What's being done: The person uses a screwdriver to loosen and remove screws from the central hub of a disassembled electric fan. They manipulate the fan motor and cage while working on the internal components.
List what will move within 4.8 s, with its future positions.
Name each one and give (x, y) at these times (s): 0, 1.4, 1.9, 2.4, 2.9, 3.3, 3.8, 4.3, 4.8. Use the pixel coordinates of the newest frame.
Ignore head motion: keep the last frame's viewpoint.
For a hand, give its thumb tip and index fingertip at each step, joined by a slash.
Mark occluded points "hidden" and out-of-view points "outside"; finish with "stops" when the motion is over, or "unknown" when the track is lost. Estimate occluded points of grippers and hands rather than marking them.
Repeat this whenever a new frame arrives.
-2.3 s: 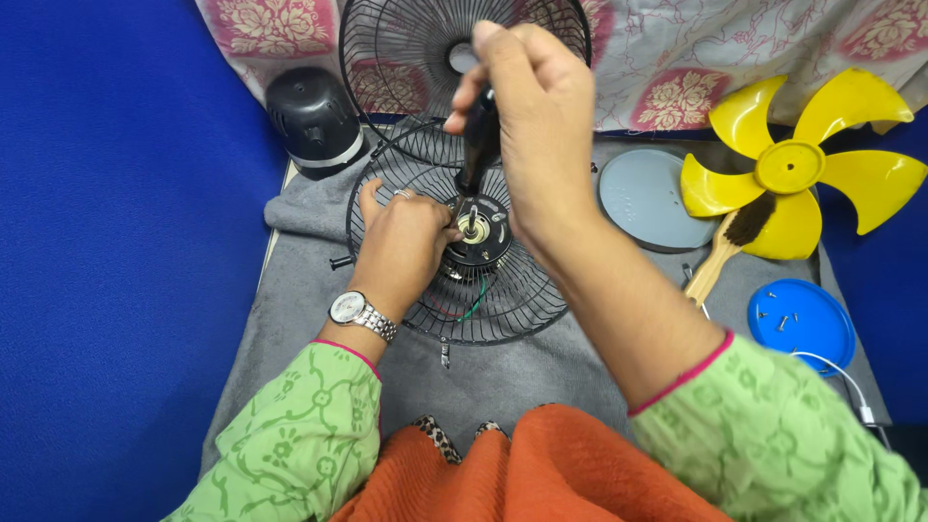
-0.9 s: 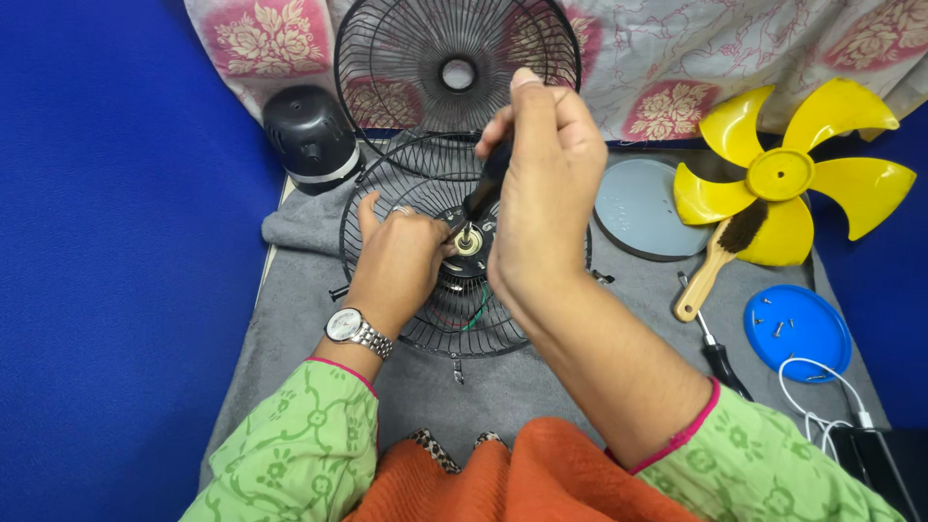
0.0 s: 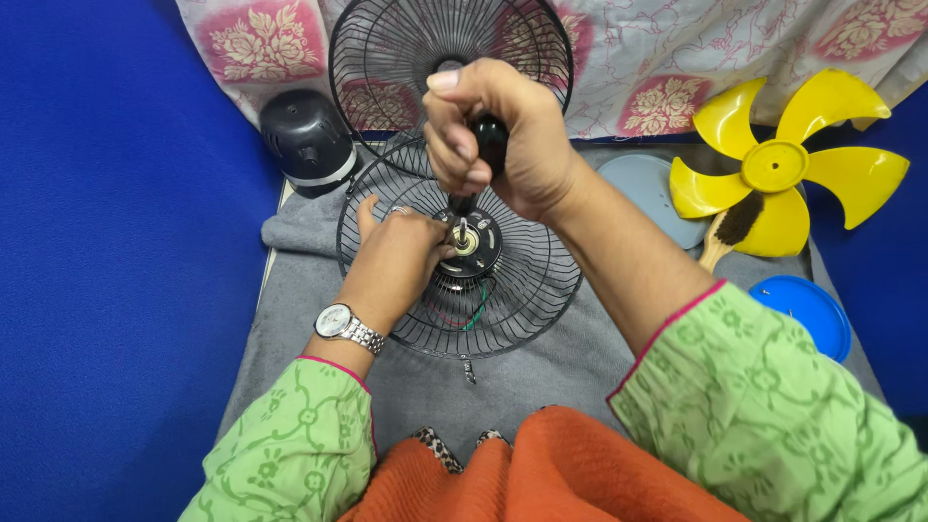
black-handled screwdriver: (476, 171) (463, 201) (467, 175) (459, 190) (459, 201) (454, 177) (450, 164) (449, 182) (512, 147)
left hand: (451, 246)/(444, 251) (445, 243)/(450, 232) (450, 249)/(449, 232) (452, 241)/(450, 228) (454, 237)/(454, 224) (449, 241)/(454, 230) (449, 241)/(454, 234) stops
right hand: (442, 67)/(471, 143) (445, 153)/(508, 149) (474, 187)/(468, 155) (488, 188)/(461, 190) (449, 173)/(479, 148) (479, 187)/(449, 171) (436, 162)/(448, 115) (441, 209)/(427, 156) (521, 138)/(532, 86)

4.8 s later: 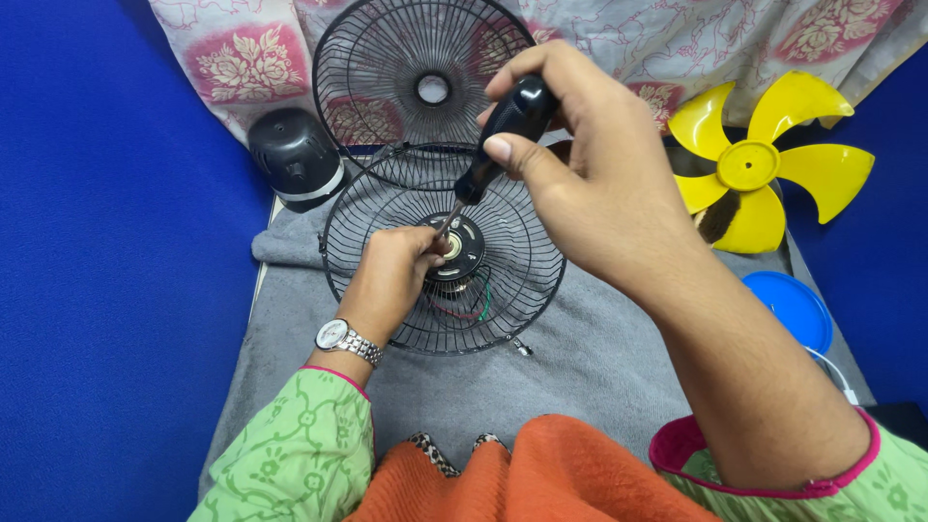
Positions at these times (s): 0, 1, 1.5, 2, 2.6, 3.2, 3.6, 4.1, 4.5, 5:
black-handled screwdriver: (490, 154) hidden hidden (517, 177) (505, 180) (522, 183) (519, 180) (510, 177) (505, 177) (501, 174)
left hand: (440, 257)/(446, 244) (439, 268)/(446, 262) (451, 265)/(438, 266) (447, 264)/(444, 252) (442, 259)/(439, 250) (447, 252)/(441, 243) stops
right hand: (498, 145)/(506, 95) (478, 285)/(477, 250) (466, 282)/(474, 270) (506, 161)/(528, 100) (505, 171)/(541, 122) (530, 170)/(579, 123) (518, 170)/(560, 131) (503, 171)/(544, 128) (494, 172)/(531, 123) (486, 168)/(525, 123)

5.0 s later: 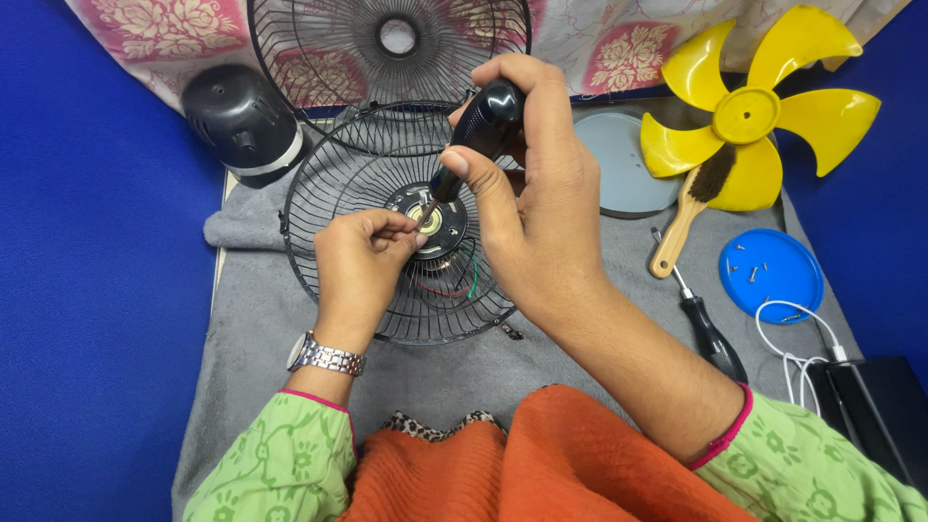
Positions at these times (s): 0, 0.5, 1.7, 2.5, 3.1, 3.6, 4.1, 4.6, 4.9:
black-handled screwdriver: (464, 154) (464, 137) (445, 165) (451, 191) (450, 193) (503, 190) (545, 177) (524, 175) (509, 175)
left hand: (420, 237)/(414, 223) (422, 237)/(415, 223) (422, 248)/(424, 233) (425, 249)/(419, 237) (424, 247)/(423, 235) (421, 245)/(430, 233) (422, 243)/(423, 237) (423, 246)/(421, 229) (420, 237)/(420, 221)
right hand: (445, 147)/(488, 89) (438, 124)/(491, 77) (448, 171)/(438, 116) (473, 195)/(437, 169) (469, 203)/(456, 164) (519, 191)/(522, 146) (552, 184)/(581, 164) (505, 169)/(523, 134) (517, 153)/(535, 125)

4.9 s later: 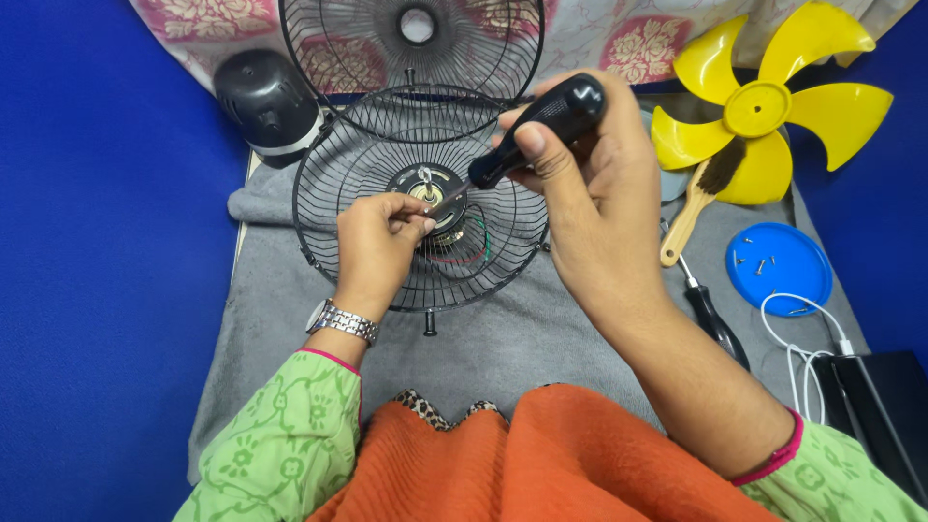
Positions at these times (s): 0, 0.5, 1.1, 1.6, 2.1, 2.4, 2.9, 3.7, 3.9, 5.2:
black-handled screwdriver: (516, 148) (536, 143) (533, 140) (523, 141) (487, 123) (467, 100) (465, 102) (442, 108) (455, 118) (451, 130)
left hand: (427, 221)/(427, 205) (417, 214)/(423, 195) (417, 207)/(422, 189) (418, 209)/(423, 189) (432, 207)/(430, 193) (438, 213)/(430, 198) (445, 220)/(437, 202) (446, 228)/(439, 218) (445, 225)/(435, 216) (443, 213)/(442, 204)
right hand: (525, 124)/(544, 99) (569, 122)/(583, 114) (558, 134)/(573, 118) (542, 136)/(562, 118) (492, 118)/(525, 69) (433, 81)/(472, 18) (430, 87)/(478, 19) (420, 111)/(428, 32) (451, 135)/(442, 91) (448, 154)/(425, 98)

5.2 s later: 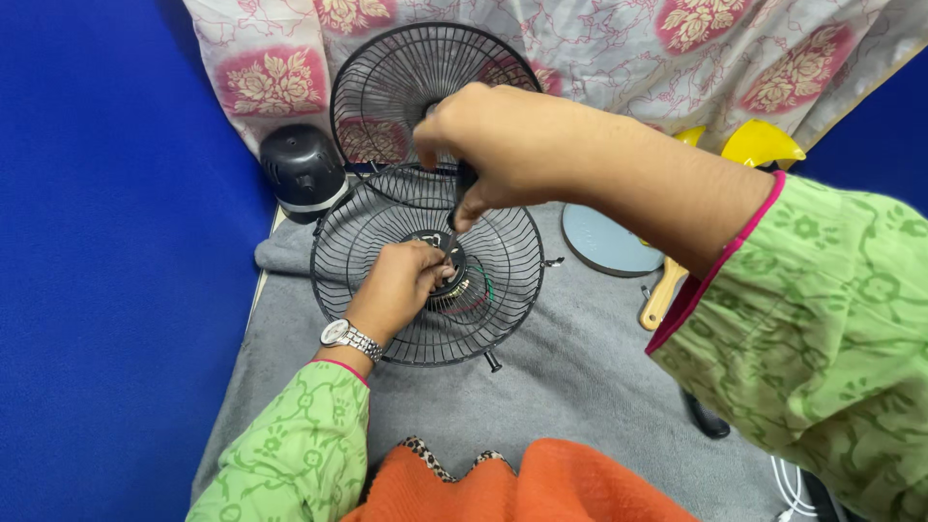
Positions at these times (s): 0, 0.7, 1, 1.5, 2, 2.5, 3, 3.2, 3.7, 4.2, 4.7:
black-handled screwdriver: (463, 196) (471, 200) (459, 189) (459, 209) (465, 209) (463, 206) (463, 194) (468, 215) (633, 202) (644, 333) (590, 360)
black wire fan cage with motor: (431, 262) (429, 263) (428, 266) (432, 272) (427, 265) (426, 268) (429, 270) (429, 273) (431, 273) (444, 279) (466, 274)
left hand: (447, 271)/(447, 263) (451, 276)/(449, 275) (448, 274)/(449, 268) (457, 280)/(454, 275) (451, 272)/(451, 266) (450, 270)/(449, 266) (456, 274)/(451, 274) (456, 279)/(454, 272) (446, 282)/(449, 278) (460, 287)/(463, 283) (413, 283)/(406, 260)
right hand: (458, 216)/(442, 169) (476, 224)/(471, 183) (435, 183)/(444, 132) (437, 144)/(461, 187) (464, 150)/(466, 175) (470, 129)/(463, 145) (472, 118)/(461, 138) (480, 144)/(469, 179) (628, 108)/(628, 169) (672, 258)/(659, 267) (593, 277)/(606, 281)

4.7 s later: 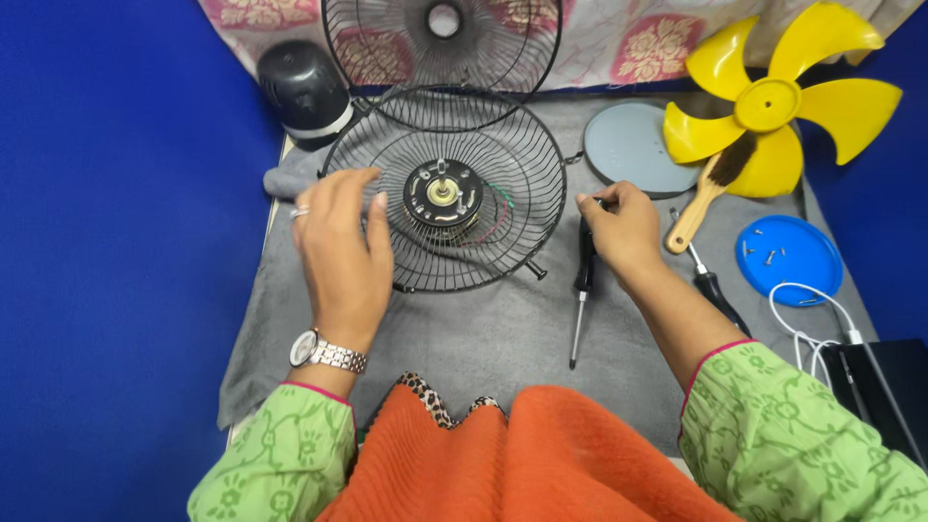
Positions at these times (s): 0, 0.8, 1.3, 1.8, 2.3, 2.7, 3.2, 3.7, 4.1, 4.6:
black-handled screwdriver: (583, 283) (525, 301) stops
black wire fan cage with motor: (442, 193) (409, 199) (400, 194) (404, 202) (404, 206) (382, 193) (387, 191) (395, 195) (392, 194) (399, 199)
left hand: (385, 205)/(376, 179) (302, 247)/(364, 229) (295, 236)/(353, 222) (292, 231)/(343, 225) (363, 237)/(376, 226) (339, 201)/(352, 194) (344, 194)/(345, 182) (350, 191)/(322, 165) (351, 185)/(355, 182) (357, 200)/(351, 177)
right hand: (588, 196)/(603, 199) (434, 195)/(432, 191) (411, 200)/(435, 197) (411, 208)/(431, 213) (398, 188)/(420, 216) (376, 159)/(391, 194) (395, 179)/(404, 186) (401, 186)/(404, 186) (403, 180)/(410, 172) (405, 183)/(409, 216)

